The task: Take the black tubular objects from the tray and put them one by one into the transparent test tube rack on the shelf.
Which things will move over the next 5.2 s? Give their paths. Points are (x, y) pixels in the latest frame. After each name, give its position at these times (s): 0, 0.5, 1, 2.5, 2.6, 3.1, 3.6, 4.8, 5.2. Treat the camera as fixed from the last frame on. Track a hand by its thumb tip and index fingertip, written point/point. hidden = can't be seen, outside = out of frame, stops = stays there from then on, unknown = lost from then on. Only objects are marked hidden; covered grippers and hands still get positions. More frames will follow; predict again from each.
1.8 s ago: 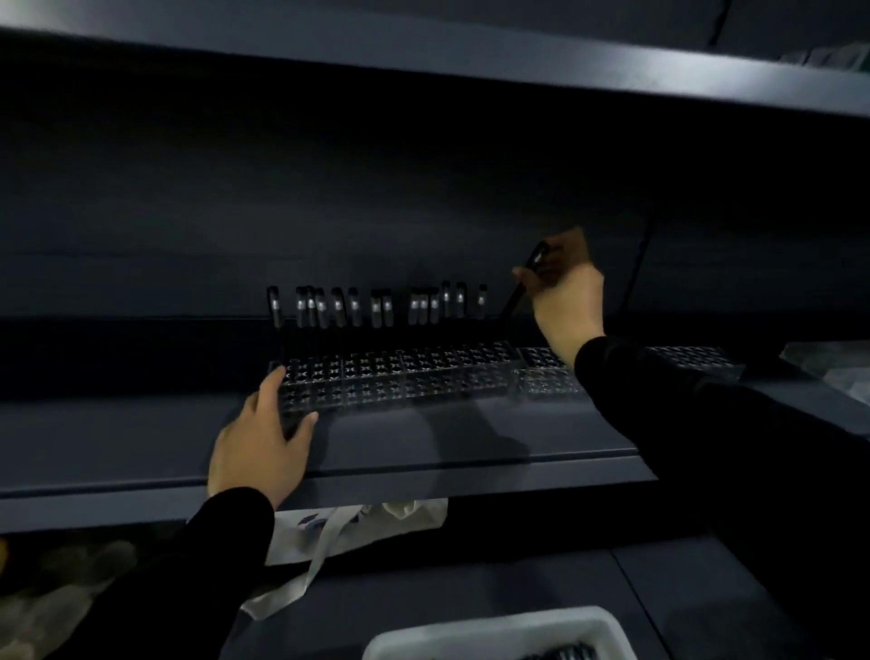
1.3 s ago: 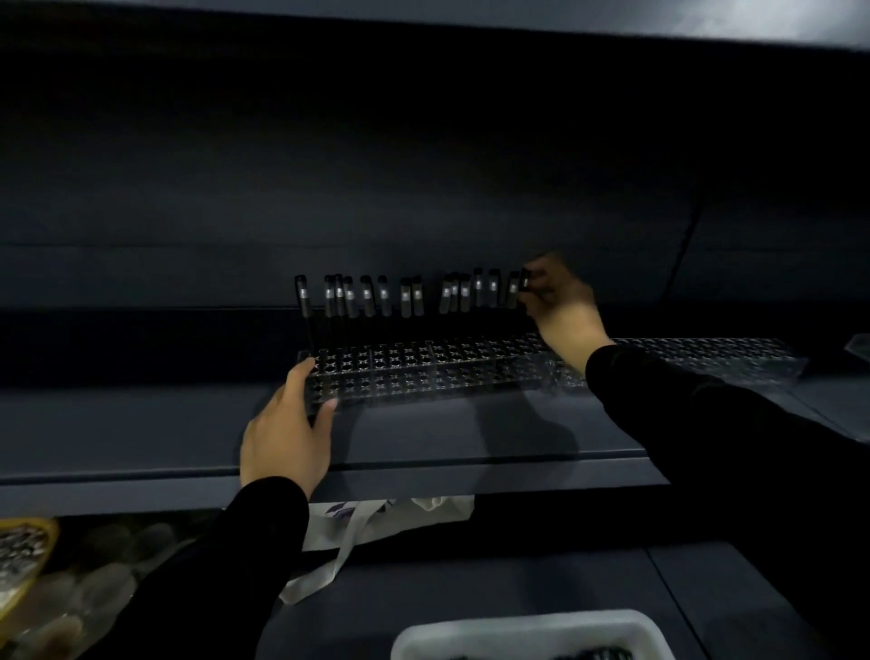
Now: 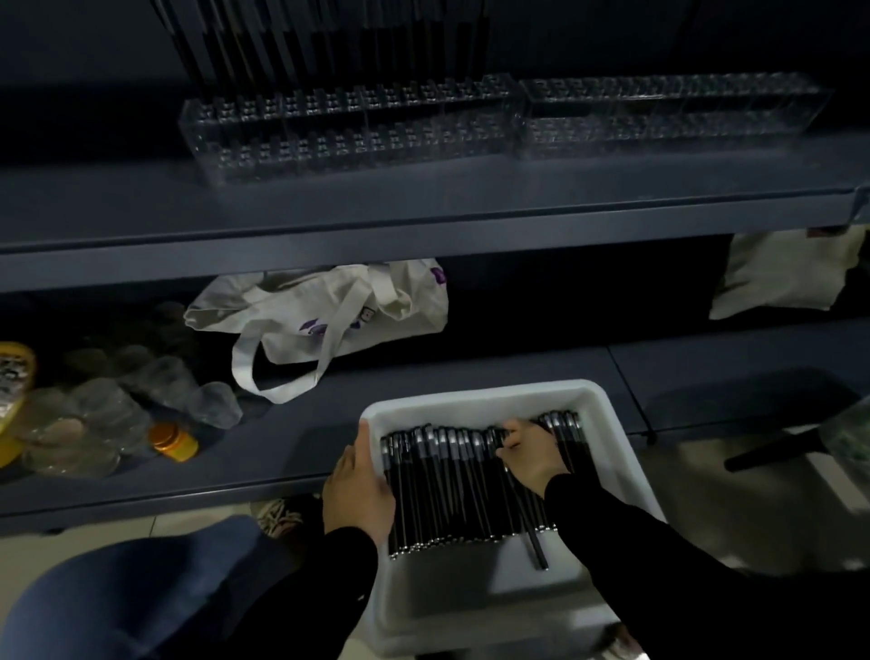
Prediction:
black pen with silver clip: (517, 487) (500, 487) (526, 403) (509, 21) (503, 26) stops
black pen with silver clip: hidden hidden hidden hidden hidden hidden (512, 493) outside (518, 1)
left hand: (376, 477)/(357, 414) (374, 475)/(353, 415) (371, 407)/(341, 354) (229, 154)/(174, 100) (237, 168)/(169, 113) (401, 446)/(355, 399) (389, 466)/(355, 410) (244, 162)/(194, 101) (241, 167)/(198, 108)
right hand: (502, 450)/(501, 429) (491, 443)/(490, 434) (511, 362)/(515, 351) outside (529, 25)/outside (516, 432)/(518, 436) (496, 479)/(502, 463) outside outside

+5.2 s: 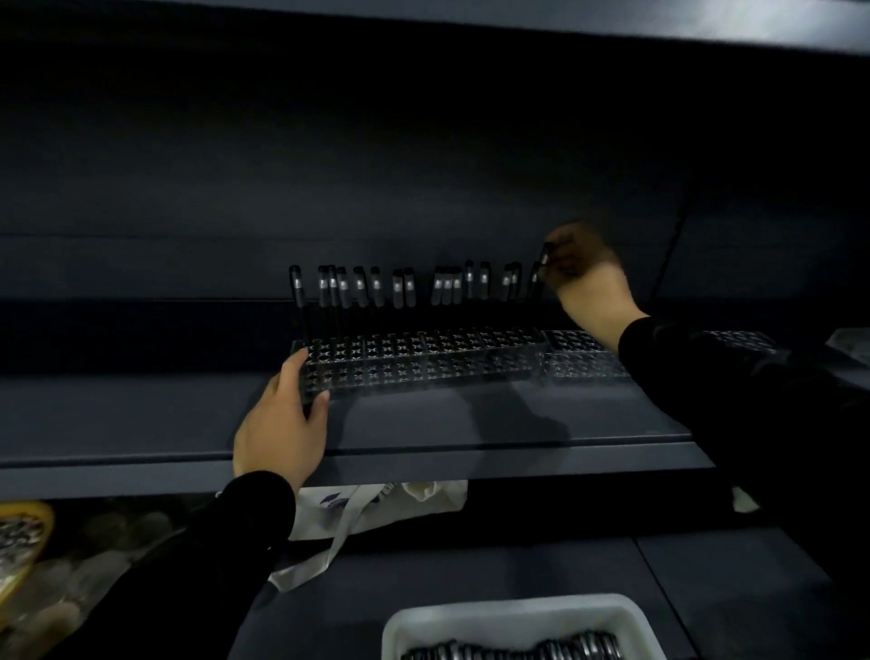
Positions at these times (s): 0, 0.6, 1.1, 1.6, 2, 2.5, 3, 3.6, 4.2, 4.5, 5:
black pen with silver clip: (538, 282) (530, 301) (528, 292) (528, 292) (528, 292) (528, 292) hidden hidden hidden hidden hidden
black pen with silver clip: hidden hidden hidden outside outside (555, 619) (558, 337) (532, 272) (520, 301) stops
left hand: (323, 391)/(301, 348) (324, 390)/(301, 346) (346, 457)/(322, 414) outside/(395, 618) outside/(389, 622) (395, 624)/(387, 557) (323, 420)/(304, 366) (327, 387)/(296, 340) (329, 385)/(299, 338) (335, 417)/(311, 375) outside/(391, 611)
right hand: (553, 263)/(544, 255) (539, 292)/(531, 270) (575, 406)/(580, 377) outside outside/(517, 654) (544, 588)/(537, 531) (551, 302)/(553, 239) (530, 256)/(531, 213) (525, 285)/(518, 280) (542, 408)/(540, 394) outside

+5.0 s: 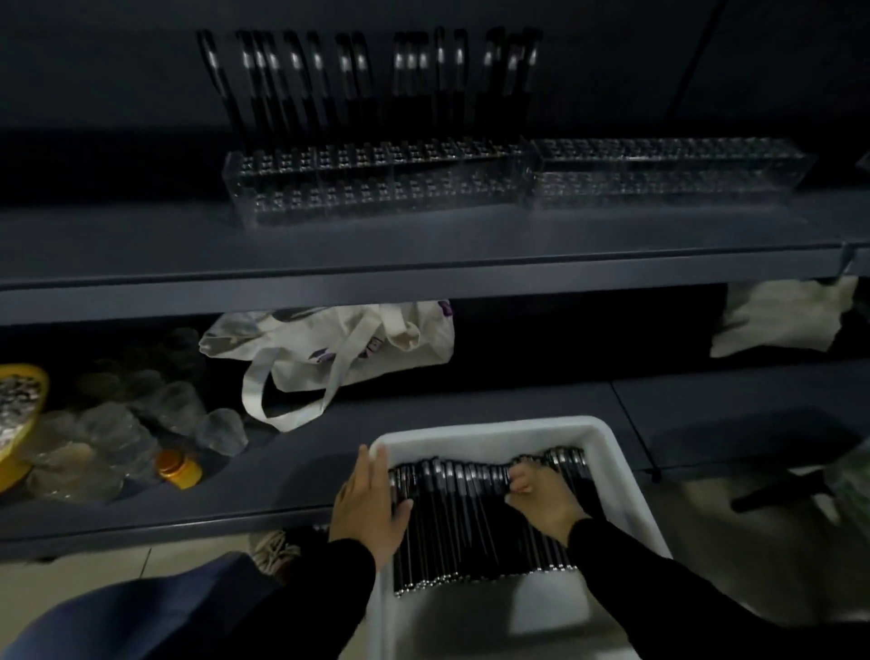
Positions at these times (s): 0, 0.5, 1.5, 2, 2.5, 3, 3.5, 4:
black pen with silver clip: hidden (509, 517) (540, 391) (544, 113) (512, 16) (491, 84) (475, 82) hidden
left hand: (408, 490)/(378, 434) (405, 492)/(374, 436) (386, 440)/(353, 375) (293, 275)/(282, 229) (279, 202)/(244, 151) (280, 199)/(245, 150) (326, 307)/(298, 253) (391, 482)/(360, 437)
right hand: (511, 504)/(507, 483) (510, 498)/(485, 459) (522, 372)/(500, 339) (561, 15)/outside outside (479, 56)/(498, 54) (508, 252)/(512, 225) (499, 476)/(504, 472)

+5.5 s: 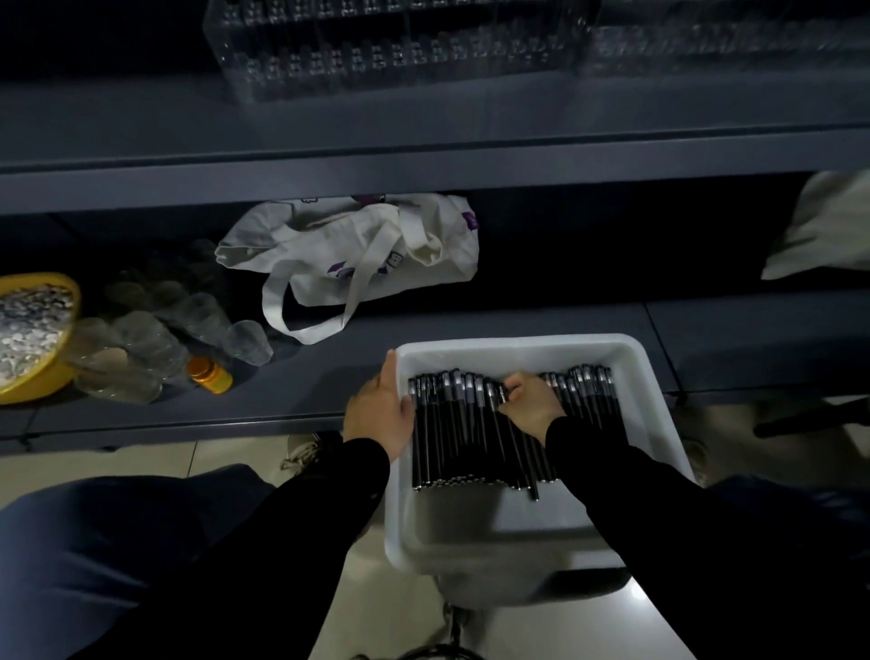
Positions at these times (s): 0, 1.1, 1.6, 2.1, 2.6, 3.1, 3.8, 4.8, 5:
black pen with silver clip: (521, 438) outside outside outside outside outside outside stops
left hand: (406, 391)/(386, 343) (269, 49)/outside (283, 59)/outside (276, 60)/(239, 6) (277, 60)/(241, 8) (276, 58)/(241, 7) (427, 379)/(413, 326) (411, 409)/(398, 343) (411, 409)/(399, 342)
right hand: (507, 409)/(505, 389) outside outside outside outside outside (568, 352)/(567, 338) (516, 423)/(514, 399) (517, 423)/(515, 404)

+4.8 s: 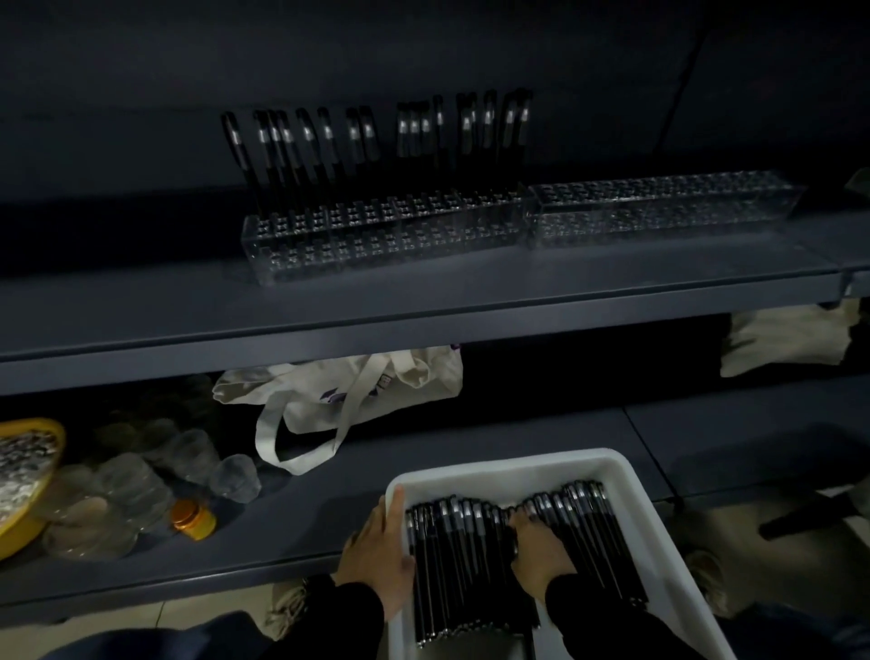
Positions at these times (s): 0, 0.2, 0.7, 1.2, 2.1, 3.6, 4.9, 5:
black pen with silver clip: (523, 578) (523, 572) (536, 515) (509, 114) (465, 172) (451, 152) hidden hidden
black pen with silver clip: hidden hidden hidden hidden hidden (567, 551) (475, 89) (465, 99)
left hand: (409, 546)/(393, 474) (409, 546)/(394, 473) (399, 464)/(400, 418) (291, 266)/(261, 219) (288, 266)/(266, 219) (411, 548)/(389, 478) (296, 253)/(268, 211) (298, 255)/(271, 217)
right hand: (517, 551)/(512, 523) (519, 551)/(514, 528) (518, 480)/(508, 467) (510, 15)/outside (457, 126)/(456, 109) (562, 517)/(547, 482) (466, 13)/outside (458, 24)/(475, 5)

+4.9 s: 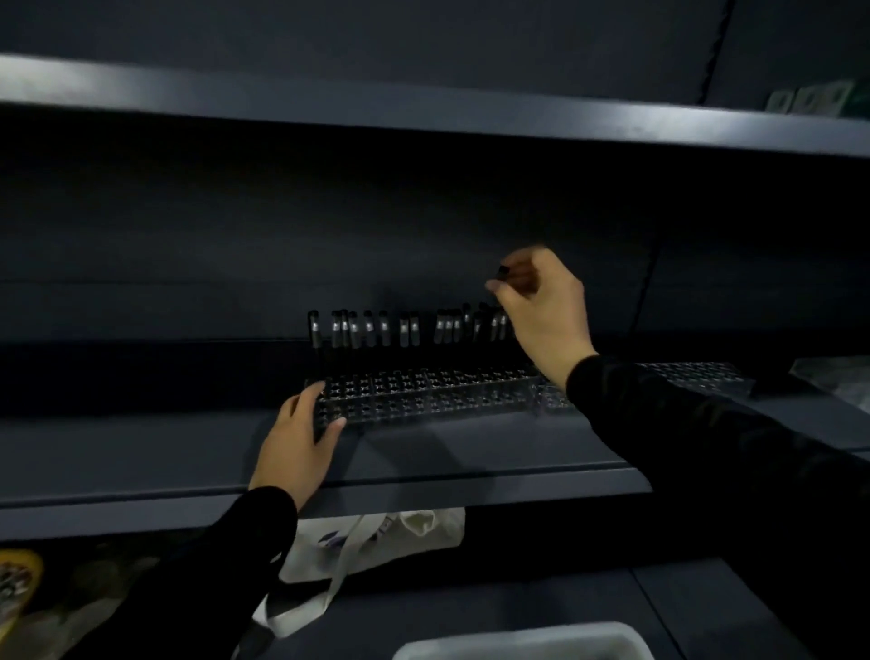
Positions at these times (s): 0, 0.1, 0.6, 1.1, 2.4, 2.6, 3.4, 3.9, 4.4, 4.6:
black pen with silver clip: (493, 313) (485, 315) (478, 334) (472, 348) (464, 360) (464, 360) (464, 360) hidden hidden hidden
black pen with silver clip: hidden hidden hidden hidden outside outside (573, 620) (468, 339) (448, 362) (449, 366)
transparent test tube rack: (426, 397) (426, 397) (426, 397) (415, 407) (418, 420) stops
left hand: (340, 414)/(321, 377) (340, 416)/(322, 381) (336, 418)/(322, 388) (321, 428)/(318, 401) outside/(388, 656) outside/(385, 653) (391, 605)/(394, 552) (338, 438)/(306, 392) stops
right hand: (491, 278)/(503, 268) (484, 279)/(496, 270) (474, 305)/(478, 298) (464, 320)/(472, 313) outside outside (551, 590)/(539, 537) (455, 315)/(469, 276) (446, 349)/(445, 321) (452, 361)/(441, 326)

